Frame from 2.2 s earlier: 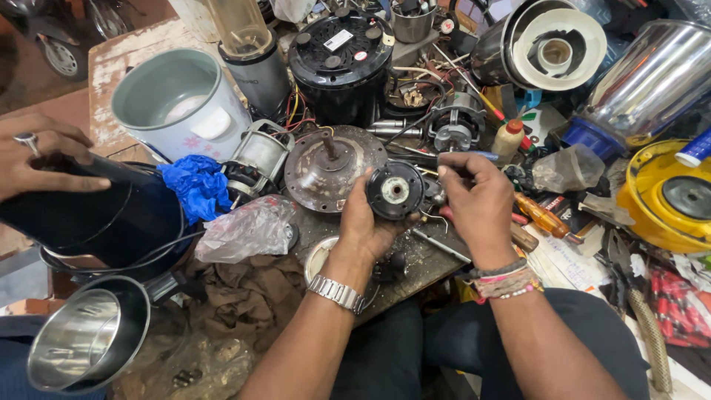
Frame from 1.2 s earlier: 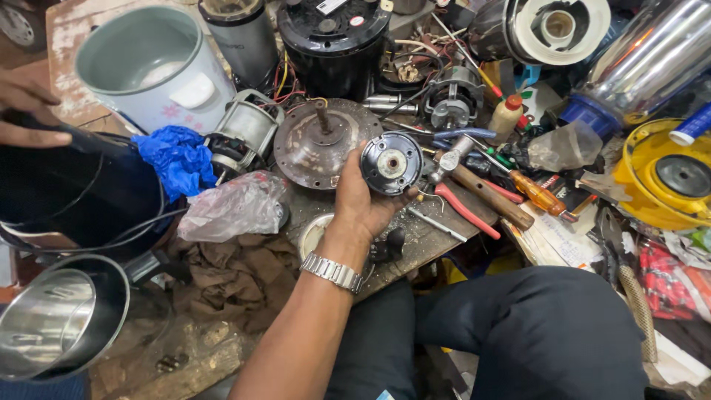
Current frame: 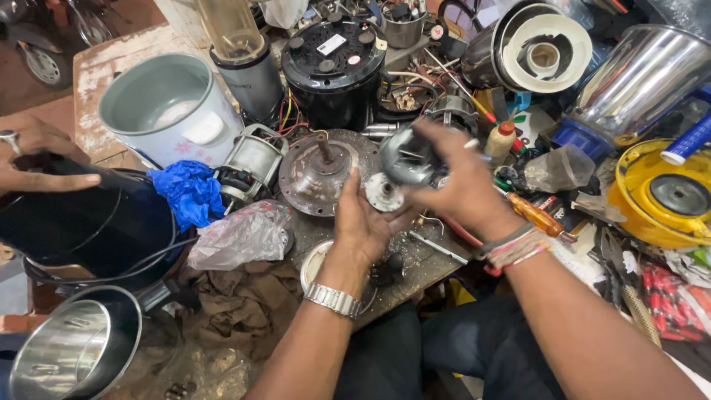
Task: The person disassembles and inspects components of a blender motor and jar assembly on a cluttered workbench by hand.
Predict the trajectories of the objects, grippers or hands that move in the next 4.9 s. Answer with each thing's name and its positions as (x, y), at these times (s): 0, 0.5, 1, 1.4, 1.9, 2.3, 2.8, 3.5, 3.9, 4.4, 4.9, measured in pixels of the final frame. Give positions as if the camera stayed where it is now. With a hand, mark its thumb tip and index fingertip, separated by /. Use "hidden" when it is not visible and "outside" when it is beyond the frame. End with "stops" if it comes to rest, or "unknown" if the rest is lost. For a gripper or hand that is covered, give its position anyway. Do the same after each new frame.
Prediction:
black round plastic jar base: (409, 157) (482, 143) (485, 159) stops
whitish metal bushing disc: (384, 192) (377, 190) (377, 195) (380, 197) (384, 199) (377, 195) (371, 192) (375, 209) (381, 210) (384, 213) (375, 204)
small green-handled screwdriver: (492, 183) (492, 183) (492, 183) (492, 177) (510, 143) (409, 198) (402, 196) hidden hidden hidden hidden
left hand: (356, 172)/(393, 176) (388, 198)/(379, 184) (390, 198)/(378, 176) (390, 205)/(383, 187) (395, 209)/(380, 191) (391, 202)/(375, 191) (381, 184)/(375, 170) (364, 178)/(369, 198) (364, 177)/(367, 200) (375, 179)/(375, 196) (362, 176)/(369, 198)
right hand: (408, 194)/(422, 124) (476, 180)/(478, 131) (514, 160)/(520, 152) (503, 179)/(505, 171) (516, 152)/(522, 142) (416, 204)/(410, 192) (402, 206)/(395, 187) (400, 217)/(395, 204) (401, 217)/(396, 202) (397, 214)/(395, 202) (403, 227)/(402, 213)

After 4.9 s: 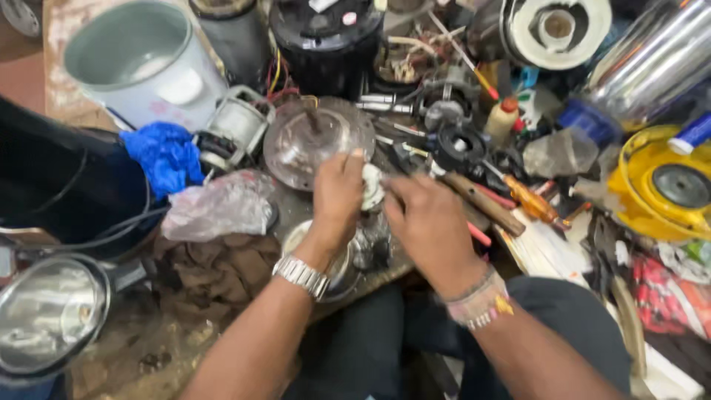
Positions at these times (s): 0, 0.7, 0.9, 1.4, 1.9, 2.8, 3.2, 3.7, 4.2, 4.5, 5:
whitish metal bushing disc: (370, 187) (381, 185) (378, 183) (382, 184) (386, 191) (385, 185) (382, 178) (382, 180) (393, 189) (385, 183) (378, 176)
left hand: (358, 157)/(364, 180) (383, 176)/(388, 163) (373, 174)/(379, 158) (369, 165)/(374, 170) (388, 165)/(382, 161) (384, 160)/(388, 173) (389, 154)/(388, 162) (387, 159)/(385, 164) (395, 156)/(396, 169) (389, 164)/(390, 159) (383, 159)/(383, 156)
right hand: (396, 213)/(396, 198) (413, 194)/(409, 179) (406, 195)/(404, 183) (407, 194)/(406, 183) (406, 196)/(406, 187) (413, 195)/(411, 181) (413, 199)/(412, 185) (410, 199)/(404, 179) (413, 199)/(407, 182) (412, 194)/(407, 177) (408, 194)/(403, 179)

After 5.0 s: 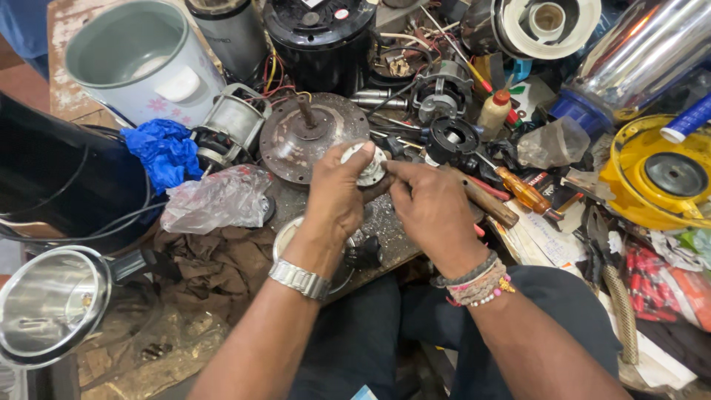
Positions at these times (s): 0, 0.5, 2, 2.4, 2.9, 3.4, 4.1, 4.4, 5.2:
whitish metal bushing disc: (366, 163) (372, 166) (373, 170) (361, 150) (366, 167) (364, 155) (365, 159) (370, 164) (362, 157)
left hand: (370, 146)/(370, 144) (381, 150)/(377, 144) (372, 144)/(377, 150) (358, 133)/(367, 135) (366, 154)/(365, 150) (367, 139)/(369, 136) (363, 143)/(371, 142) (377, 146)/(378, 145) (361, 139)/(370, 137)

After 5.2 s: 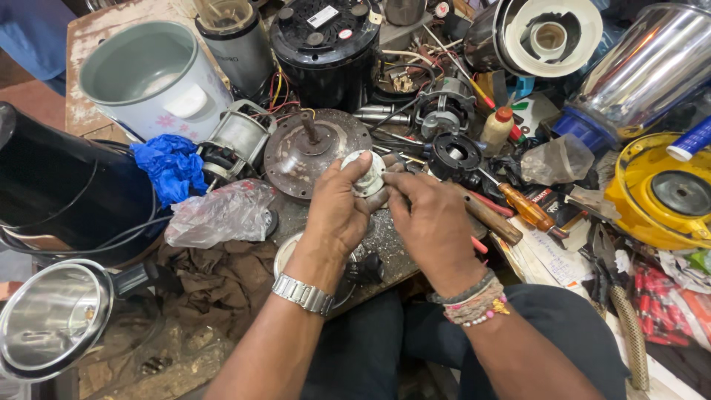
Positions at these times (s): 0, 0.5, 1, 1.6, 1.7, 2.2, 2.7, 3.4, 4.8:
black round plastic jar base: (454, 157) (454, 157) (454, 157) (454, 157) (454, 157) (444, 155) (379, 176) (384, 189) (366, 180)
whitish metal bushing disc: (364, 173) (369, 187) (381, 166) (345, 166) (345, 172) (357, 171) (385, 174) (388, 183) (381, 174)
left hand: (364, 156)/(373, 154) (368, 165)/(376, 167) (384, 181)/(363, 108) (363, 157)/(344, 141) (347, 151)/(345, 152) (337, 152)/(356, 151) (343, 144)/(380, 158) (373, 162)/(383, 175) (358, 154)/(368, 159)
right hand: (391, 194)/(389, 179) (390, 193)/(390, 181) (428, 158)/(428, 144) (420, 203)/(415, 187) (405, 219)/(398, 202) (441, 177)/(457, 154) (389, 215)/(393, 179) (393, 191)/(402, 178) (383, 184)/(389, 167)

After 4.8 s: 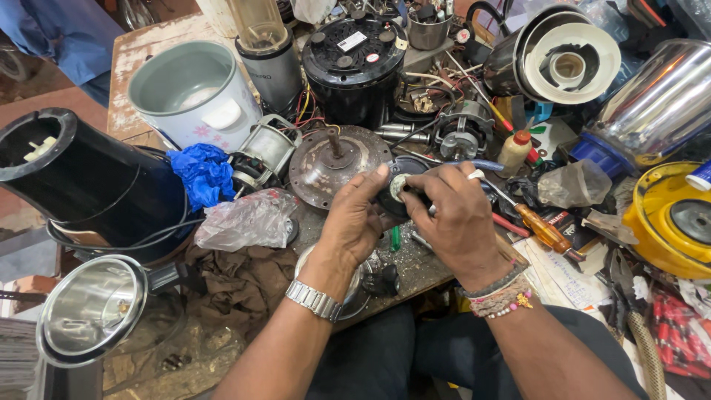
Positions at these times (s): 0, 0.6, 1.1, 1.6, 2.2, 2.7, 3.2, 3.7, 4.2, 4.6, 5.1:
left hand: (380, 168)/(388, 173) (377, 166)/(385, 171) (378, 164)/(389, 167) (379, 162)/(390, 167) (379, 163)/(390, 166) (378, 160)/(387, 166) (374, 162)/(386, 165) (366, 142)/(392, 161) (363, 145)/(384, 165) (368, 147)/(390, 164) (371, 148)/(391, 166)
right hand: (404, 198)/(410, 181) (405, 197)/(408, 182) (403, 194)/(413, 183) (403, 193)/(419, 187) (407, 192)/(415, 180) (405, 193)/(414, 178) (422, 192)/(416, 161) (415, 195)/(413, 162) (408, 199)/(418, 161) (396, 205)/(403, 182) (399, 206)/(403, 183)

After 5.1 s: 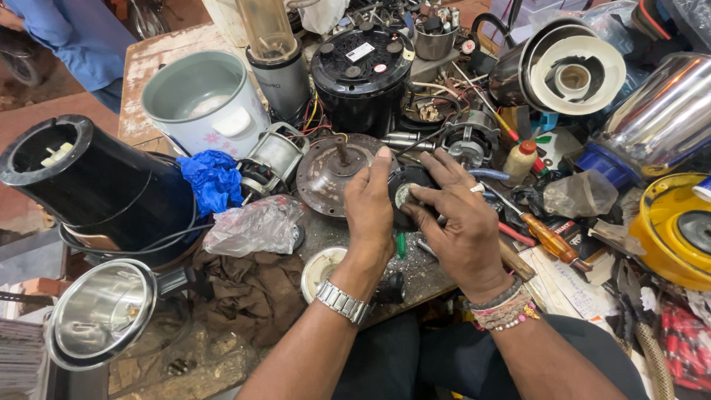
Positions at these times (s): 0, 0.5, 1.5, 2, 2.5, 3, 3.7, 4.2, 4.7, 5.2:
left hand: (380, 153)/(400, 171) (375, 151)/(399, 168) (370, 167)/(390, 161) (409, 185)/(399, 170) (406, 187)/(402, 174) (395, 181)/(397, 172) (401, 186)/(398, 174) (407, 189)/(400, 170) (406, 187)/(392, 173) (405, 186)/(391, 169)
right hand: (409, 210)/(413, 188) (411, 202)/(438, 158) (397, 229)/(422, 156) (393, 222)/(427, 148) (390, 225)/(426, 148) (391, 229)/(420, 152) (392, 226)/(422, 153) (391, 223)/(429, 146) (391, 220)/(428, 146) (394, 218)/(433, 141)

